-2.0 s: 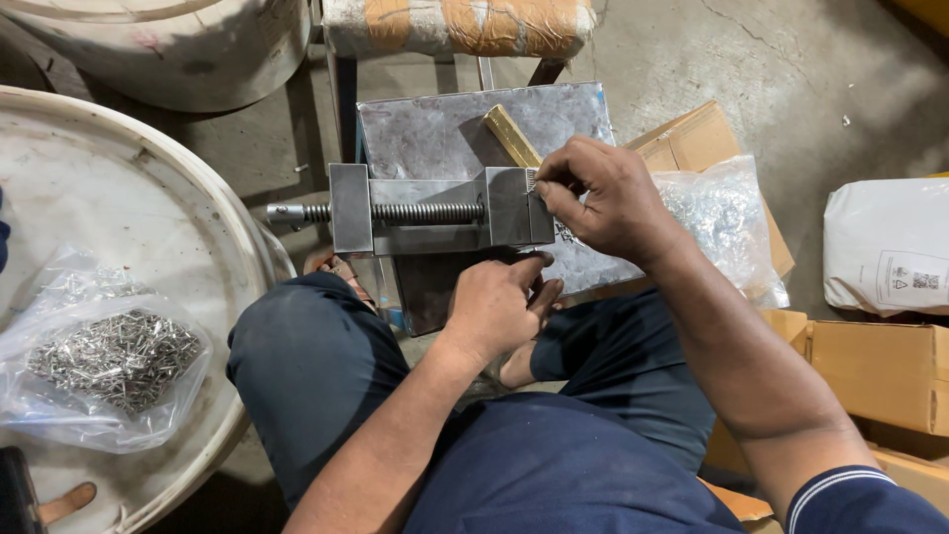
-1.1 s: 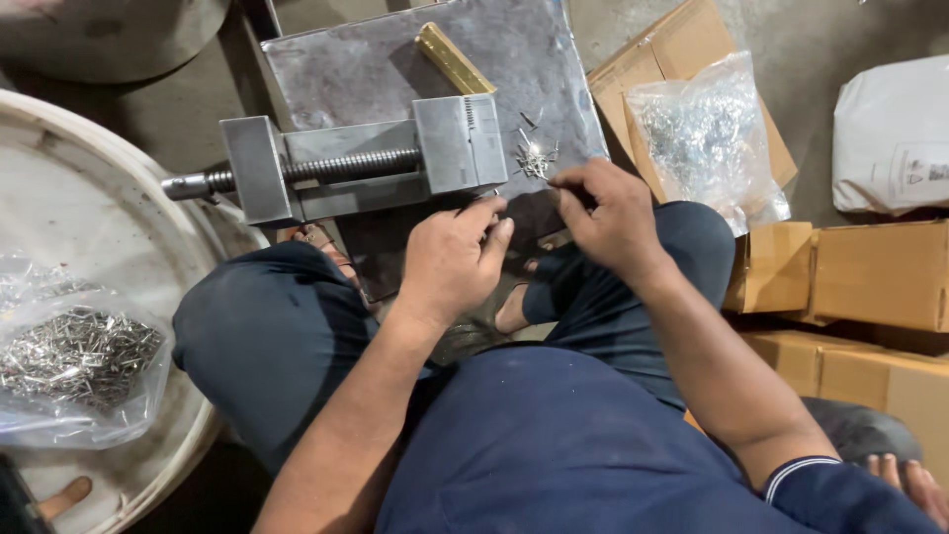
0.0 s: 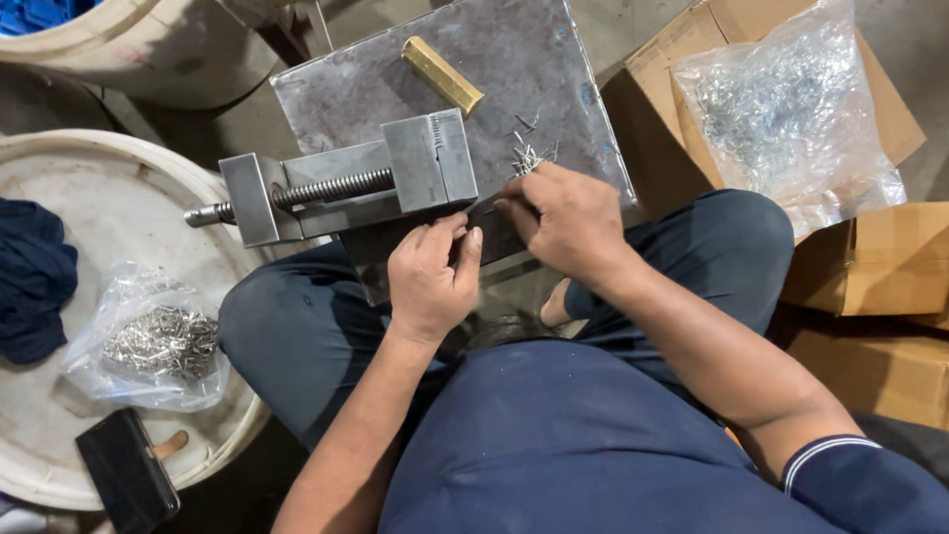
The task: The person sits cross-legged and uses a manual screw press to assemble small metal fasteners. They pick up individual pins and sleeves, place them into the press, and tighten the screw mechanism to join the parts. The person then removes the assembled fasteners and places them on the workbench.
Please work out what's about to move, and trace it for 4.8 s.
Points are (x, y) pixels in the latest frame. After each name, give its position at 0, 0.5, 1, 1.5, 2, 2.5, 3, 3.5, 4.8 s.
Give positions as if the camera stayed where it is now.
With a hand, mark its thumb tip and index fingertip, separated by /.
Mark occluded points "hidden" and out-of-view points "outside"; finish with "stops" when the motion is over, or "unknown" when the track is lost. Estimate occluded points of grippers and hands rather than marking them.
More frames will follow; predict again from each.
small metal pin: (491, 200) (500, 209) (490, 237) (435, 146) (434, 147) hidden hidden hidden hidden
small metal pin: hidden hidden hidden hidden hidden (522, 126) (527, 129) (498, 232) (436, 163)
left hand: (477, 233)/(466, 219) (471, 246)/(488, 201) (479, 258)/(479, 249) (494, 248)/(483, 229) (495, 249)/(483, 227) (488, 247)/(480, 223) (492, 244)/(484, 220) (485, 246)/(484, 234) (461, 223)/(474, 235)
right hand: (505, 204)/(512, 194) (509, 221)/(518, 207) (497, 245)/(499, 228) (449, 152)/(450, 139) (447, 153)/(443, 138) (560, 118)/(563, 101) (531, 138)/(538, 128) (515, 221)/(515, 228) (433, 166)/(432, 156)

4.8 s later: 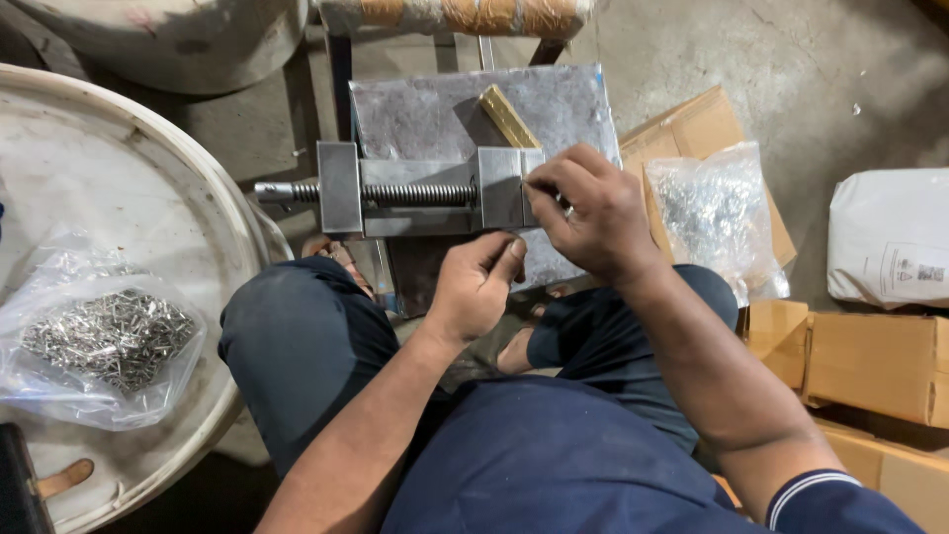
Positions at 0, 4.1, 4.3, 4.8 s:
left hand: (524, 240)/(527, 254) (639, 249)/(623, 255) (630, 269)/(622, 282) (600, 272)/(576, 261)
right hand: (532, 183)/(534, 174) (561, 298)/(554, 292) (620, 297)/(623, 278) (634, 200)/(639, 192)

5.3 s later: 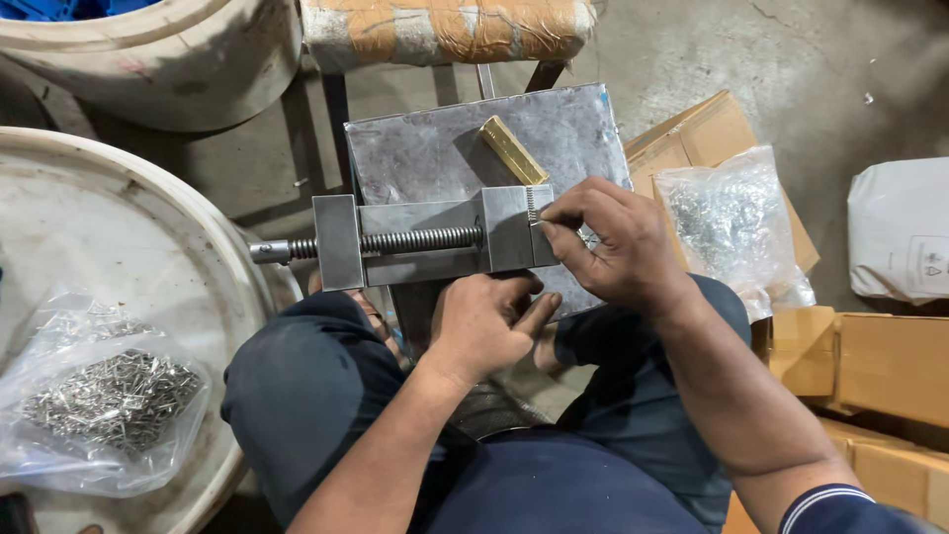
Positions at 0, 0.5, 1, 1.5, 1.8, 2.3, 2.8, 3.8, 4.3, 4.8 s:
small metal pin: hidden hidden hidden hidden (592, 235) (589, 237) (593, 237) (543, 234) (529, 214) (529, 211)
left hand: (559, 301)/(543, 298) (565, 299)/(547, 299) (554, 292)/(540, 283) (555, 288)/(539, 279) (555, 291)/(537, 282) (553, 291)/(538, 281) (559, 293)/(543, 277) (553, 293)/(551, 285) stops
right hand: (548, 227)/(553, 218) (549, 230)/(547, 220) (611, 229)/(614, 218) (603, 253)/(603, 237) (603, 242)/(604, 234) (597, 245)/(600, 238) (596, 245)/(602, 242) (560, 237)/(562, 229) (539, 217)/(542, 211) (541, 213)/(544, 207)

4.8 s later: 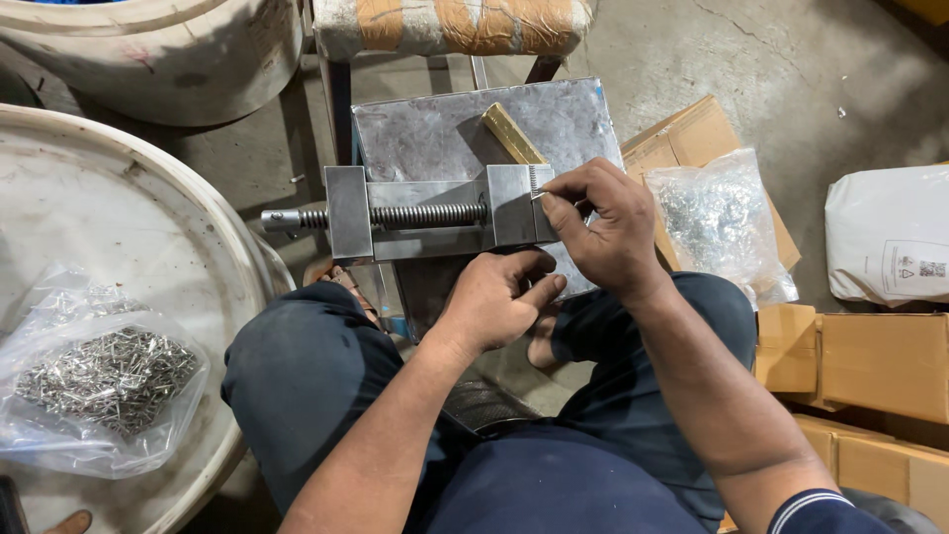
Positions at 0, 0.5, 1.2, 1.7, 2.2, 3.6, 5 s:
small metal pin: hidden hidden hidden hidden (591, 212) (550, 212) (547, 208)
left hand: (561, 282)/(555, 277) (566, 282)/(556, 277) (552, 291)/(544, 280) (543, 286)/(532, 277) (538, 278)/(524, 272) (554, 286)/(544, 276) (549, 286)/(535, 275)
right hand: (548, 197)/(551, 192) (550, 220)/(552, 210) (608, 207)/(606, 192) (593, 212)/(590, 204) (600, 223)/(601, 210) (566, 212)/(569, 201) (581, 230)/(584, 214)

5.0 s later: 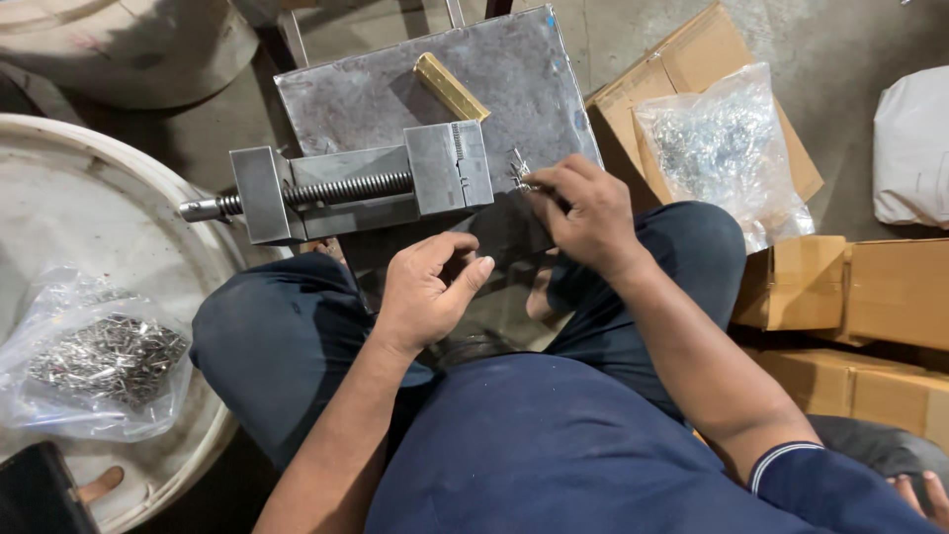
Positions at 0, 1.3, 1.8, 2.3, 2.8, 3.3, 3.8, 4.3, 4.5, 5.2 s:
small metal pin: (523, 182) (496, 207) (474, 177) (470, 176) (465, 176) (465, 176) (465, 176) hidden hidden hidden
small metal pin: hidden hidden hidden hidden (515, 186) (519, 191) (493, 236) (493, 199) (477, 172) (474, 167)
left hand: (488, 263)/(476, 251) (475, 250)/(478, 232) (489, 258)/(482, 240) (486, 259)/(477, 239) (487, 255)/(477, 241) (487, 259)/(479, 244) (491, 254)/(482, 239) (490, 246)/(484, 223) stops
right hand: (532, 197)/(531, 179) (502, 215)/(507, 210) (485, 182)/(487, 172) (551, 163)/(554, 150) (527, 204)/(520, 187) (523, 199)/(529, 186) (503, 232)/(514, 225) (507, 204)/(512, 193) (492, 177)/(496, 165) (487, 181)/(483, 161)

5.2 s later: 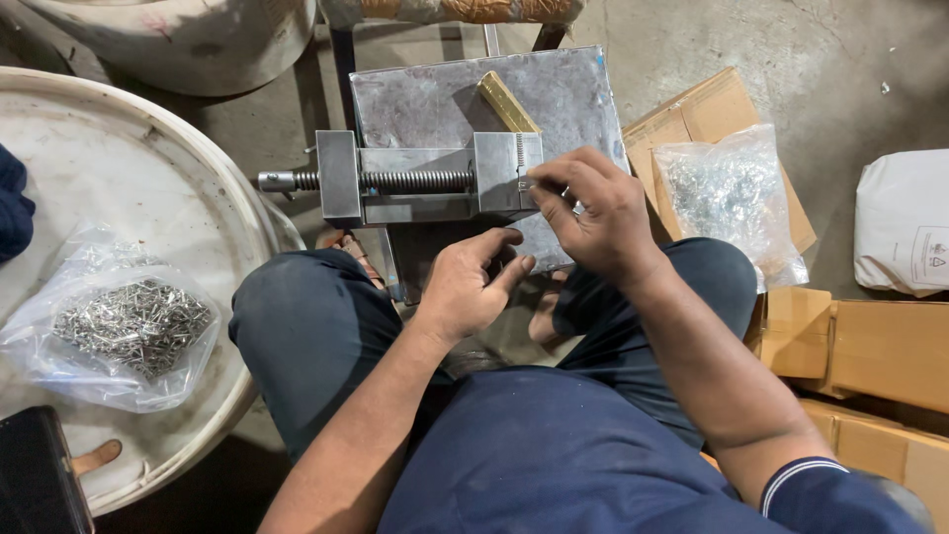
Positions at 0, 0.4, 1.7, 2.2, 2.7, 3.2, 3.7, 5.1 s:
small metal pin: hidden hidden (561, 196) (533, 241) (529, 244) (528, 240) stops
left hand: (531, 262)/(522, 240) (531, 265)/(523, 238) (528, 260)/(516, 238) (527, 249)/(521, 229) (526, 241)/(520, 247) (525, 243)/(520, 242) (521, 245)/(518, 238) (516, 243)/(522, 242)
right hand: (535, 194)/(535, 175) (591, 178)/(594, 164) (569, 204)/(575, 199) (540, 239)/(551, 238) (536, 251)/(542, 236) (535, 247)/(537, 241) (540, 240)/(542, 238) (537, 239)/(541, 227)

